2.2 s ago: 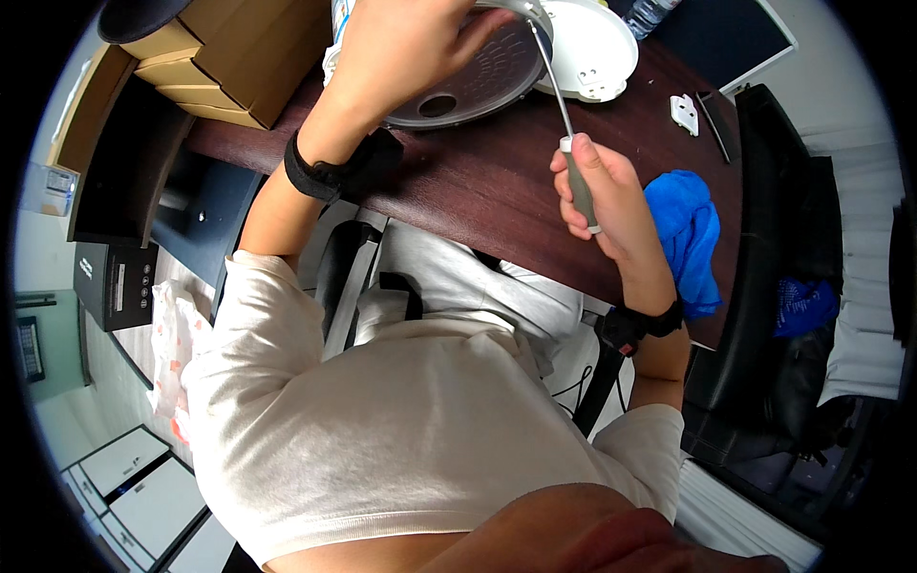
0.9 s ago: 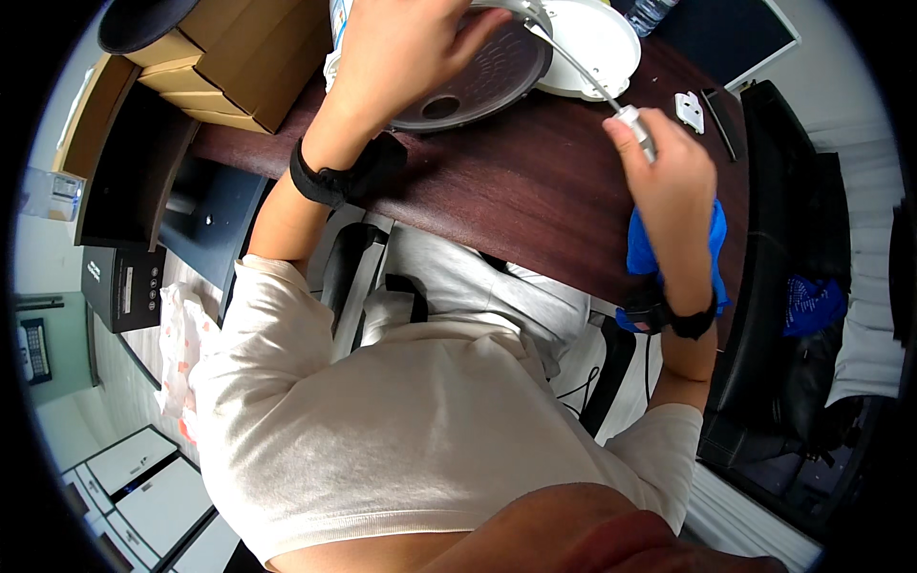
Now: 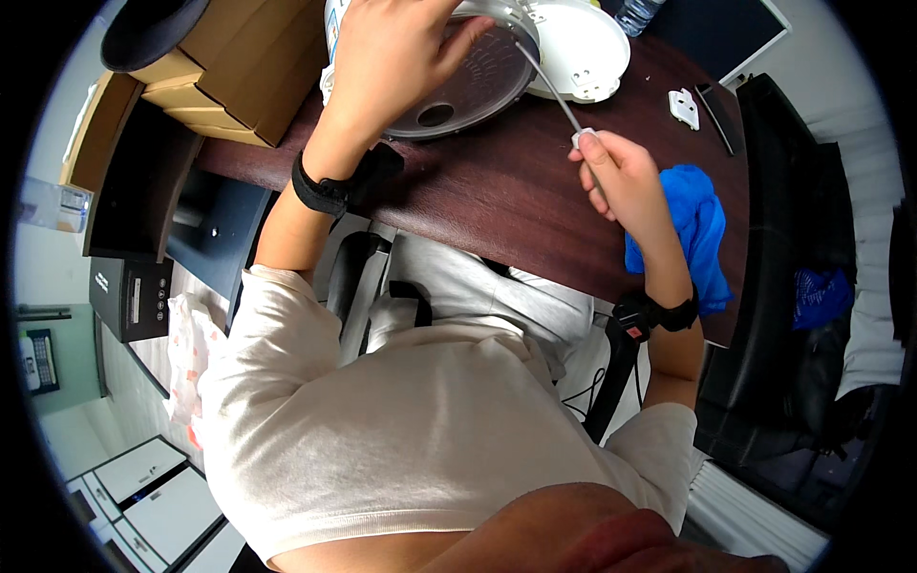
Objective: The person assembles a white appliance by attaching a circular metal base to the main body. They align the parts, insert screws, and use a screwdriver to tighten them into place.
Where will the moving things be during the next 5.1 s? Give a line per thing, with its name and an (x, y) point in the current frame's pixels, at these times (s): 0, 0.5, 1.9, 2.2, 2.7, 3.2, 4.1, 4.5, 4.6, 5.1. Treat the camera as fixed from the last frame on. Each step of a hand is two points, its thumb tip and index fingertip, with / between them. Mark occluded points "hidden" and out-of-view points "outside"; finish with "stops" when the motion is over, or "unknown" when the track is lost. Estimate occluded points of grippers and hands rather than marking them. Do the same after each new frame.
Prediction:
gray and white screwdriver: (577, 127) (601, 108) (555, 134) (559, 132) (590, 131) (597, 110) (612, 100) (622, 85) (619, 90) (577, 127)
right hand: (579, 132)/(576, 159) (591, 124)/(620, 118) (578, 118)/(537, 164) (580, 120)/(545, 162) (579, 140)/(592, 155) (584, 126)/(609, 128) (601, 120)/(632, 106) (611, 103)/(650, 91) (606, 107)/(643, 100) (590, 108)/(556, 150)

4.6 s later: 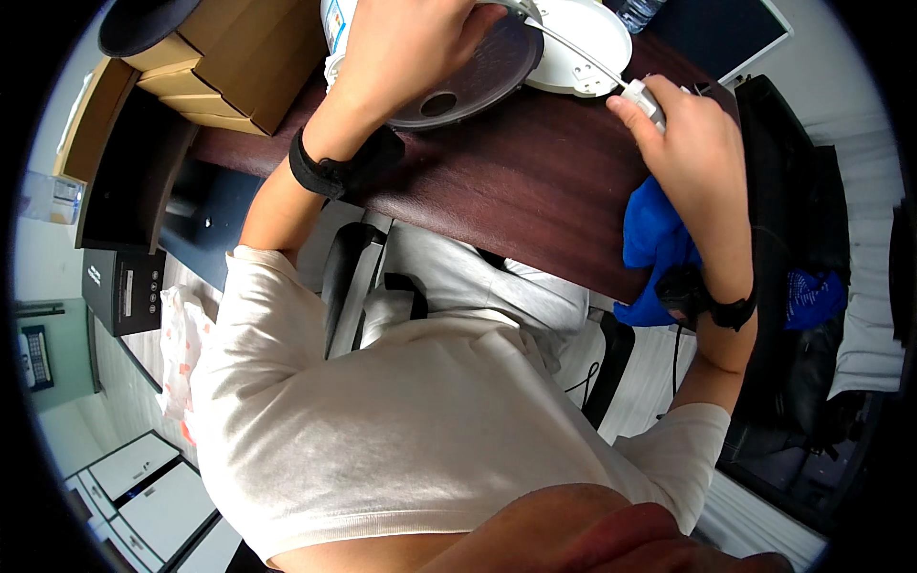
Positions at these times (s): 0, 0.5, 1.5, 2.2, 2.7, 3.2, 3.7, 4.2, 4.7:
gray and white screwdriver: (623, 85) (581, 119) (601, 101) (578, 112) (598, 140) (586, 144) (587, 155) (577, 160) (577, 164)
white appliance with round metal plate: (447, 59) (444, 55) (445, 52) (440, 51) (417, 48) (391, 49) (369, 65) stops
left hand: (492, 8)/outside (487, 7)/outside (487, 6)/outside (474, 14)/outside (415, 13)/outside (331, 59)/outside (294, 107)/(291, 34) (298, 95)/(290, 33) (285, 100)/(283, 36)
right hand: (610, 100)/(647, 96) (595, 101)/(558, 141) (594, 102)/(594, 136) (590, 96)/(562, 140) (603, 134)/(582, 164) (586, 149)/(575, 172) (590, 158)/(575, 180) (576, 170)/(566, 186) (575, 173)/(568, 190)

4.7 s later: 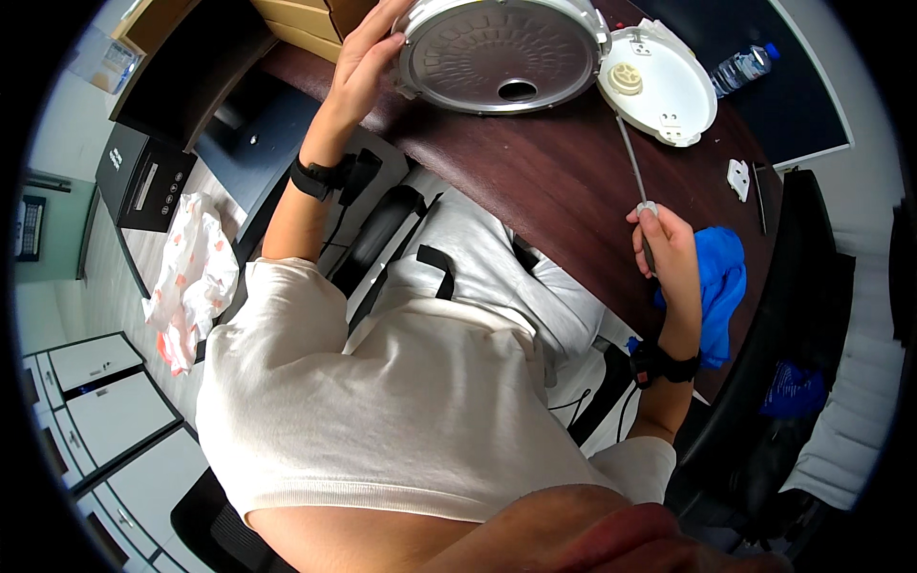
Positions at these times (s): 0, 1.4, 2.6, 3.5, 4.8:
gray and white screwdriver: (643, 201) (645, 197) (673, 131) (625, 145) (647, 153)
white appliance with round metal plate: (499, 44) (527, 44) (585, 48) stops
left hand: (403, 41)/outside (478, 41)/outside (586, 32)/outside (590, 33)/outside (595, 34)/outside
right hand: (641, 208)/(627, 221) (636, 212)/(636, 219) (661, 139)/(673, 152) (637, 138)/(604, 179) (633, 162)/(649, 184)

